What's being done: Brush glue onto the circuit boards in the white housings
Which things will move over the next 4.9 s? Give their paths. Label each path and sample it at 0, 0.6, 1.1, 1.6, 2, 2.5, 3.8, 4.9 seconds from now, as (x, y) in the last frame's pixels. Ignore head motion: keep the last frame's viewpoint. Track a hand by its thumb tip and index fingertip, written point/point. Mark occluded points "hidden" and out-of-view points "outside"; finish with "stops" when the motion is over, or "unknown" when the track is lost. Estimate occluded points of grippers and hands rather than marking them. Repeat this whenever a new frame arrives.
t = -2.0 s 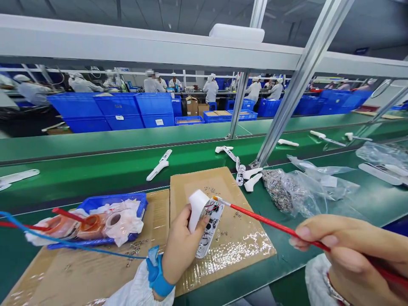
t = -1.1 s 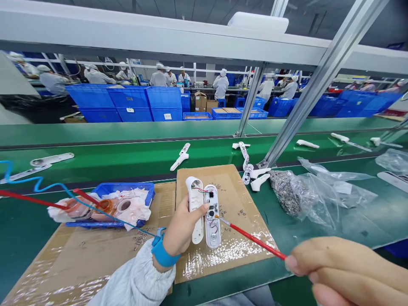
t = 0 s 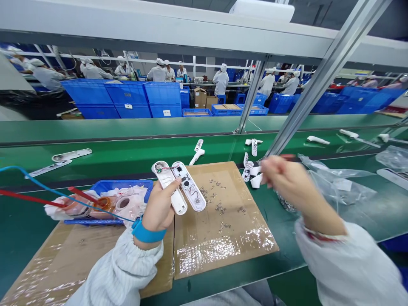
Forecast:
red-handled glue brush: (280, 158) (221, 178) (236, 196) (231, 214) (230, 171) (225, 143) (375, 207) (315, 222)
white housing with circuit board: (180, 187) (184, 189) (202, 182) (201, 181) (199, 155) (186, 151) (216, 153) (216, 153)
white housing with circuit board: (198, 152) (198, 152) (198, 152) (198, 152) (198, 152) (228, 138) (222, 210) (211, 203)
left hand: (185, 176)/(180, 171) (186, 179)/(184, 173) (205, 175)/(205, 167) (204, 172)/(201, 163) (200, 146)/(200, 147) (183, 141)/(179, 140) (214, 180)/(195, 155) (213, 180)/(198, 160)
right hand: (258, 166)/(259, 180) (220, 180)/(219, 182) (217, 200)/(213, 206) (225, 201)/(210, 200) (218, 169)/(215, 164) (223, 149)/(226, 146) unknown

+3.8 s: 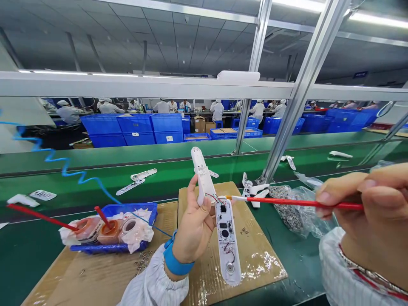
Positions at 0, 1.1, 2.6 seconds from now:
red-handled glue brush: (312, 203) (282, 219) hidden
white housing with circuit board: (217, 212) (210, 216) (209, 167)
white housing with circuit board: (137, 180) (137, 180) (173, 175)
left hand: (212, 195)/(197, 176) (212, 197)/(200, 180) (176, 172)/(173, 171)
right hand: (374, 184)/(374, 190) (319, 194)/(318, 207) unknown

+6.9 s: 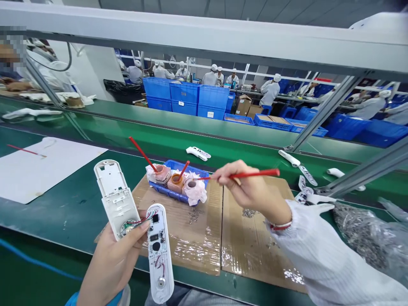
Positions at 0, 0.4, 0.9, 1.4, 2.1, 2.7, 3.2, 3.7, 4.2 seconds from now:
red-handled glue brush: (236, 176) (252, 201) (334, 196) outside (260, 188) (316, 234) (326, 239) (346, 250) (349, 249)
white housing with circuit board: (139, 226) (166, 211) (207, 189) (237, 214) (234, 233) (245, 242) (248, 248) (253, 249) (253, 248)
left hand: (154, 216)/(142, 207) (178, 204)/(166, 195) (217, 195)/(198, 176) (242, 212)/(233, 195) (240, 233)/(235, 203) (243, 255)/(259, 231) (243, 258)/(269, 235) (247, 256)/(277, 240) (247, 254)/(274, 238)
right hand: (224, 178)/(223, 180) (244, 202)/(244, 204) unknown

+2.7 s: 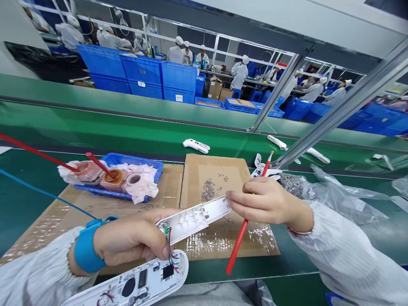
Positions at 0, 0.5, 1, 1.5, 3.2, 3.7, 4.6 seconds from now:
red-handled glue brush: (249, 212) (255, 217) (268, 225) (270, 224) (224, 116) hidden hidden
white housing with circuit board: (166, 247) (164, 256) (164, 258) (161, 259) (179, 133) stops
white housing with circuit board: (196, 145) (196, 145) (196, 145) (196, 145) (217, 123) (204, 162) (195, 174)
left hand: (167, 260)/(199, 221) (162, 266)/(205, 225) (165, 264)/(206, 232) (164, 262)/(203, 231) unknown
right hand: (236, 203)/(232, 204) (242, 216)/(231, 213) (254, 217)/(241, 213) (261, 218)/(244, 217) (219, 130)/(223, 130) unknown

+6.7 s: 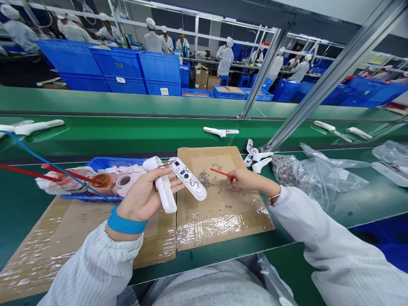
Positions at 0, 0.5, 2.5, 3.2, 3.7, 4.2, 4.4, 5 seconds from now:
red-handled glue brush: (226, 175) (220, 177) (225, 197) (282, 157) (273, 140) (259, 113) outside outside
white housing with circuit board: (175, 181) (175, 188) hidden (206, 125) (290, 119) stops
white housing with circuit board: hidden hidden (256, 156) (256, 156) (247, 153) (233, 147) (221, 154) (222, 162)
left hand: (173, 170)/(178, 164) (179, 172)/(185, 164) (197, 149)/(193, 142) (207, 118)/(203, 118) (242, 147)/(236, 147) (236, 136)/(223, 123) (232, 143)/(207, 117) (226, 153)/(196, 117)
right hand: (230, 185)/(230, 187) (223, 186)/(221, 184) (224, 185)/(217, 175) (274, 161)/(273, 165) unknown

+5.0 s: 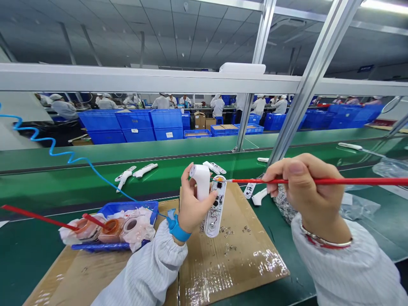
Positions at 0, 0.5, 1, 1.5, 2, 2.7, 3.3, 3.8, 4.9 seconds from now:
red-handled glue brush: (316, 181) (297, 219) (292, 212) (286, 199) (289, 190) (320, 178) (327, 213) (320, 235) (312, 195)
white housing with circuit board: (210, 200) (205, 191) (202, 192) (182, 195) (188, 203) stops
white housing with circuit board: (145, 170) (145, 170) (145, 170) (145, 170) (180, 158) (200, 143) hidden hidden hidden
left hand: (216, 190)/(192, 164) (211, 181)/(186, 162) (210, 184)/(184, 165) (187, 191)/(175, 173) (183, 160)/(179, 160) (194, 146)/(191, 143) (213, 168)/(209, 164) (214, 181)/(211, 171) (217, 178)/(199, 160)
right hand: (284, 164)/(274, 179) (277, 208)/(273, 225) (253, 197)/(252, 214) (260, 189)/(250, 199) (293, 181)/(285, 194) (337, 179)/(337, 180) (277, 195)/(303, 207) (273, 216)/(274, 224) (346, 189)/(317, 195)

